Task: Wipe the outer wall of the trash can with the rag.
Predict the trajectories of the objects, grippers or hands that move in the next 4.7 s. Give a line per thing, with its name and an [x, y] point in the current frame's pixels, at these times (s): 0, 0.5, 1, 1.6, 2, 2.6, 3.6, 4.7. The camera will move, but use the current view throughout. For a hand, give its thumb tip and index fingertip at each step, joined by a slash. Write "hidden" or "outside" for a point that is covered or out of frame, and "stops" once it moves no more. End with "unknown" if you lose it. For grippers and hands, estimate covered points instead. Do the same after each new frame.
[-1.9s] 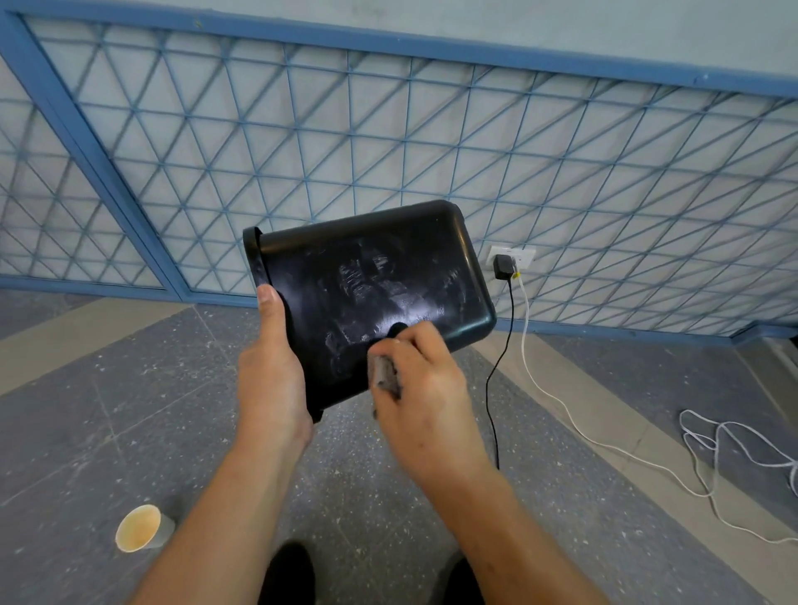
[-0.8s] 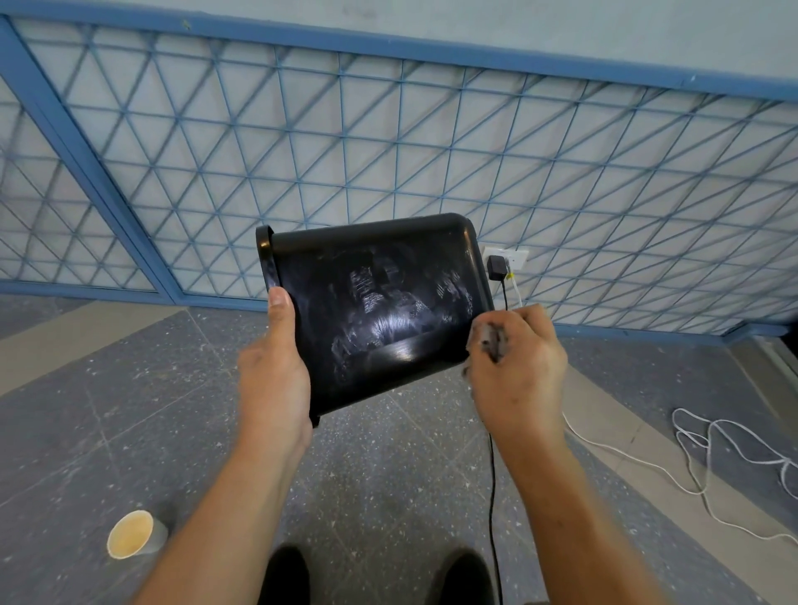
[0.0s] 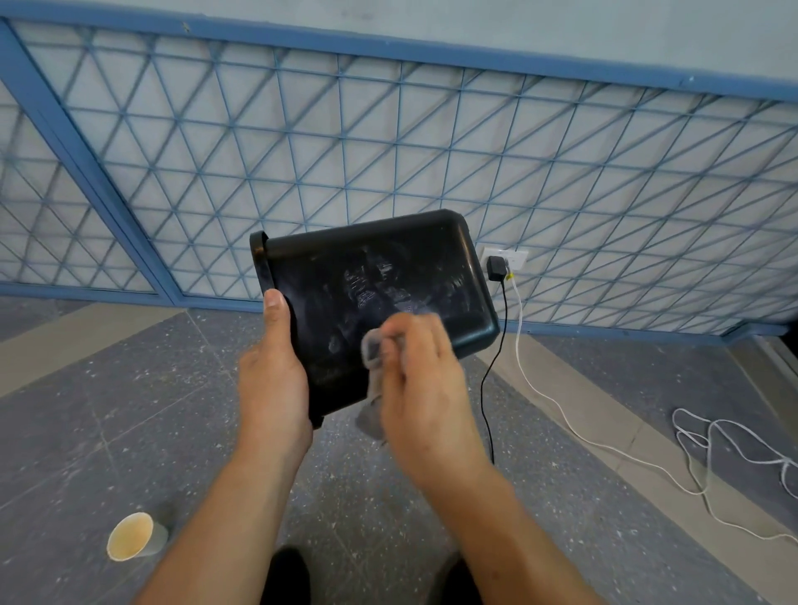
black plastic trash can: [374, 307] [370, 310] [394, 317] [380, 315] [386, 317] [397, 323] [405, 334] [407, 338]
gray rag: [373, 380] [451, 365] [349, 366] [369, 368] [377, 359] [346, 369] [371, 324] [503, 380]
left hand: [268, 288]/[321, 308] [278, 279]/[320, 327] [305, 293]/[339, 347] [290, 294]/[323, 340] [294, 298]/[326, 367] [311, 303]/[349, 367] [307, 309]/[327, 377] [317, 306]/[343, 329]
right hand: [388, 339]/[369, 348] [436, 335]/[458, 323] [346, 364]/[349, 363] [363, 373]/[370, 375] [372, 362]/[373, 360] [341, 364]/[346, 374] [368, 325]/[373, 329] [520, 324]/[514, 332]

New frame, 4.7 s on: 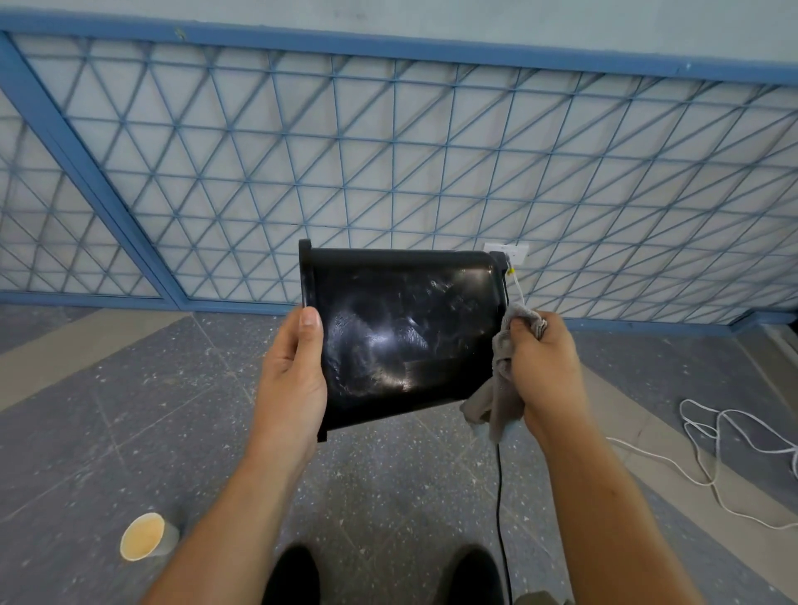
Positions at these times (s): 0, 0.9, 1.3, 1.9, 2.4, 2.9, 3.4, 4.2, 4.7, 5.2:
black plastic trash can: [404, 334] [384, 376] [406, 375] [398, 377] [399, 376] [400, 374] [409, 377] [401, 372] stops
gray rag: [503, 374] [480, 390] [343, 363] [373, 346] [431, 332] [487, 329] [423, 314] [400, 338] [379, 347] [361, 379]
left hand: [313, 304]/[341, 327] [298, 310]/[329, 337] [318, 314]/[347, 361] [317, 314]/[336, 359] [313, 314]/[328, 365] [318, 317]/[336, 362] [321, 318]/[342, 364] [313, 306]/[332, 349] [314, 308]/[336, 349] [307, 310]/[338, 349]
right hand: [518, 317]/[512, 325] [483, 342]/[481, 343] [340, 360]/[346, 350] [365, 338]/[385, 349] [423, 328]/[437, 328] [487, 312]/[493, 325] [419, 320]/[428, 317] [392, 336]/[402, 333] [375, 345]/[383, 334] [361, 378]/[372, 371]

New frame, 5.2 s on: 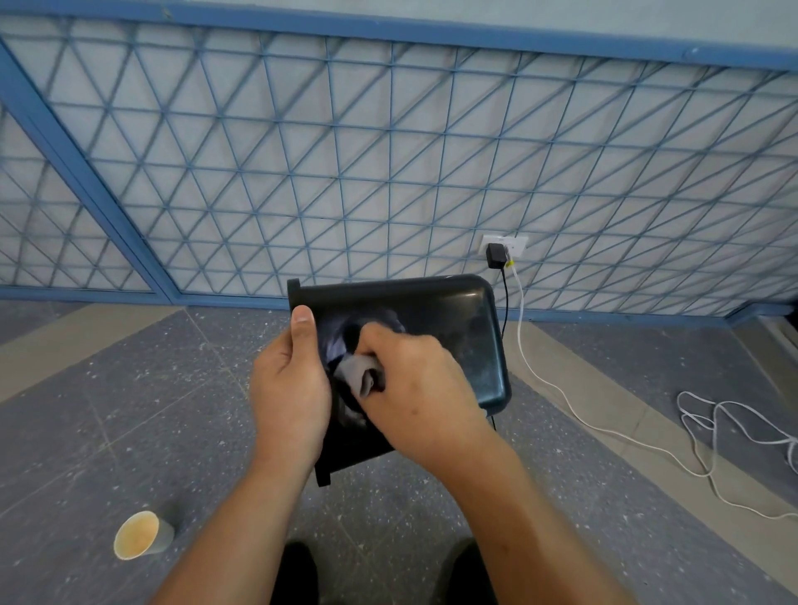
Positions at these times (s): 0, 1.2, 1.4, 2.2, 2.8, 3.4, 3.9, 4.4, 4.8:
black plastic trash can: [401, 365] [385, 363] [388, 361] [378, 355] [385, 358] [358, 342] [373, 355] [383, 362] [396, 373]
gray rag: [359, 374] [392, 376] [441, 338] [445, 352] [458, 339] [466, 349] [475, 339] [481, 318] [434, 324]
left hand: [302, 303]/[335, 343] [282, 298]/[319, 340] [290, 296]/[330, 331] [270, 292]/[312, 328] [274, 296]/[309, 344] [239, 291]/[282, 346] [262, 290]/[296, 343] [280, 291]/[303, 344] [298, 295]/[307, 357]
right hand: [359, 373]/[371, 366] [387, 370]/[403, 366] [434, 328]/[446, 331] [436, 351]/[451, 348] [454, 344]/[459, 338] [461, 352]/[468, 344] [467, 343]/[479, 339] [474, 320]/[486, 317] [430, 329]/[443, 319]

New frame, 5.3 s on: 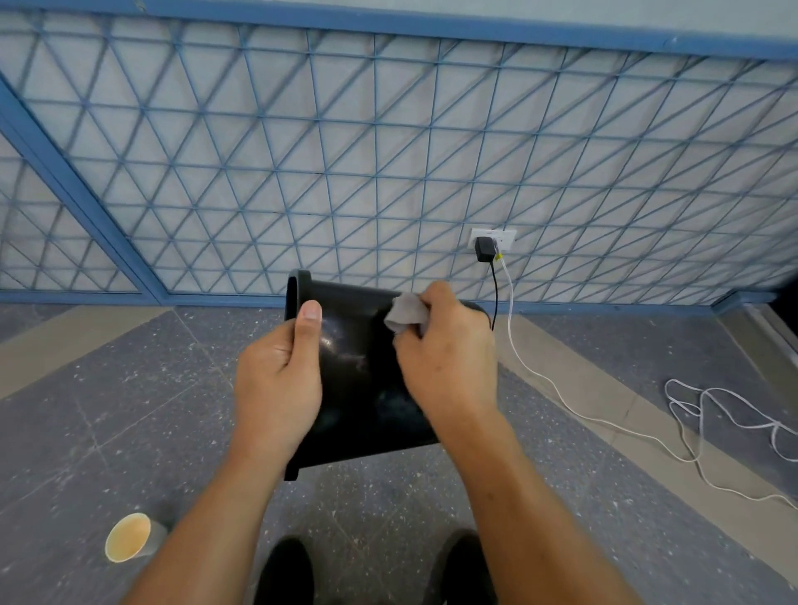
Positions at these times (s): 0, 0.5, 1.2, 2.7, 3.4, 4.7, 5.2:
black plastic trash can: [384, 377] [376, 369] [378, 372] [387, 377] [385, 367] [348, 344] [335, 334]
gray rag: [407, 314] [439, 313] [453, 315] [465, 315] [461, 313] [417, 328] [419, 325]
left hand: [310, 305]/[302, 370] [325, 318]/[319, 371] [308, 310]/[297, 376] [339, 314]/[321, 378] [297, 303]/[299, 372] [235, 294]/[272, 350] [219, 294]/[266, 346]
right hand: [407, 320]/[419, 309] [437, 318]/[444, 313] [450, 323]/[457, 312] [471, 325]/[468, 302] [461, 325]/[459, 302] [418, 335]/[420, 324] [417, 331]/[420, 316]

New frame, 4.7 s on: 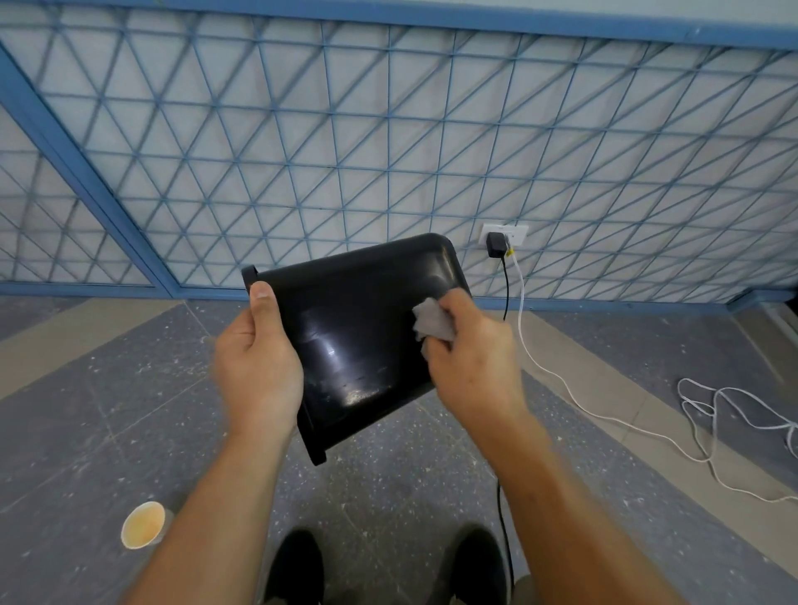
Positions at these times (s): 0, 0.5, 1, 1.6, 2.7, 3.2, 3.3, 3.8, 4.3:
black plastic trash can: [364, 337] [352, 326] [334, 315] [329, 309] [397, 362] [383, 353] [378, 348] [352, 340] [351, 344]
gray rag: [433, 322] [434, 318] [408, 325] [410, 329] [351, 333] [327, 370] [324, 391] [416, 326] [419, 316]
left hand: [254, 285]/[289, 342] [238, 285]/[283, 338] [206, 285]/[263, 339] [195, 286]/[259, 330] [312, 298]/[328, 352] [290, 302]/[324, 318] [281, 302]/[318, 309] [254, 300]/[294, 304] [258, 296]/[296, 306]
right hand: [434, 328]/[436, 317] [432, 325]/[436, 309] [405, 339]/[409, 320] [401, 338]/[413, 325] [353, 341]/[346, 319] [314, 360]/[319, 364] [319, 385]/[322, 387] [413, 330]/[416, 325] [423, 322]/[423, 309]

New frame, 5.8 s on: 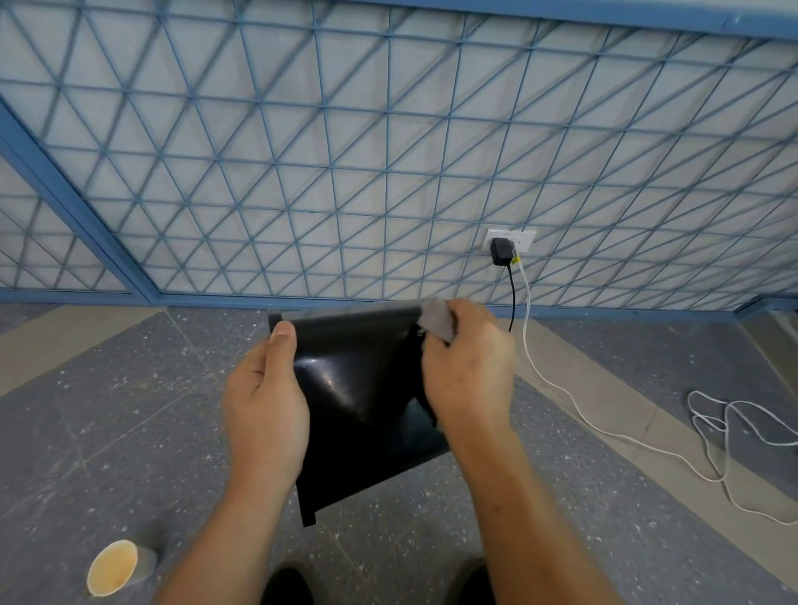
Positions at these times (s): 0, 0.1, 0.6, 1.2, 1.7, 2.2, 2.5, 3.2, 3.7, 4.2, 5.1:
black plastic trash can: [377, 399] [381, 403] [382, 399] [381, 395] [372, 395] [356, 374] [346, 363] [339, 355] [341, 348] [364, 382] [396, 402]
gray rag: [435, 319] [362, 336] [425, 320] [413, 337] [445, 343] [451, 351] [320, 430] [414, 386] [381, 410] [469, 349] [496, 355]
left hand: [281, 324]/[314, 351] [285, 325]/[318, 353] [296, 328]/[321, 358] [285, 324]/[314, 356] [267, 324]/[308, 341] [231, 325]/[284, 341] [211, 329]/[259, 351] [205, 342]/[224, 368] [202, 343]/[227, 361] [238, 319]/[290, 335] [285, 323]/[328, 348]
right hand: [437, 322]/[439, 314] [363, 333]/[362, 323] [428, 320]/[429, 319] [422, 345]/[418, 333] [445, 355]/[438, 328] [454, 361]/[446, 333] [324, 422]/[315, 409] [404, 388]/[407, 379] [375, 417]/[374, 400] [465, 357]/[468, 332] [490, 355]/[495, 347]

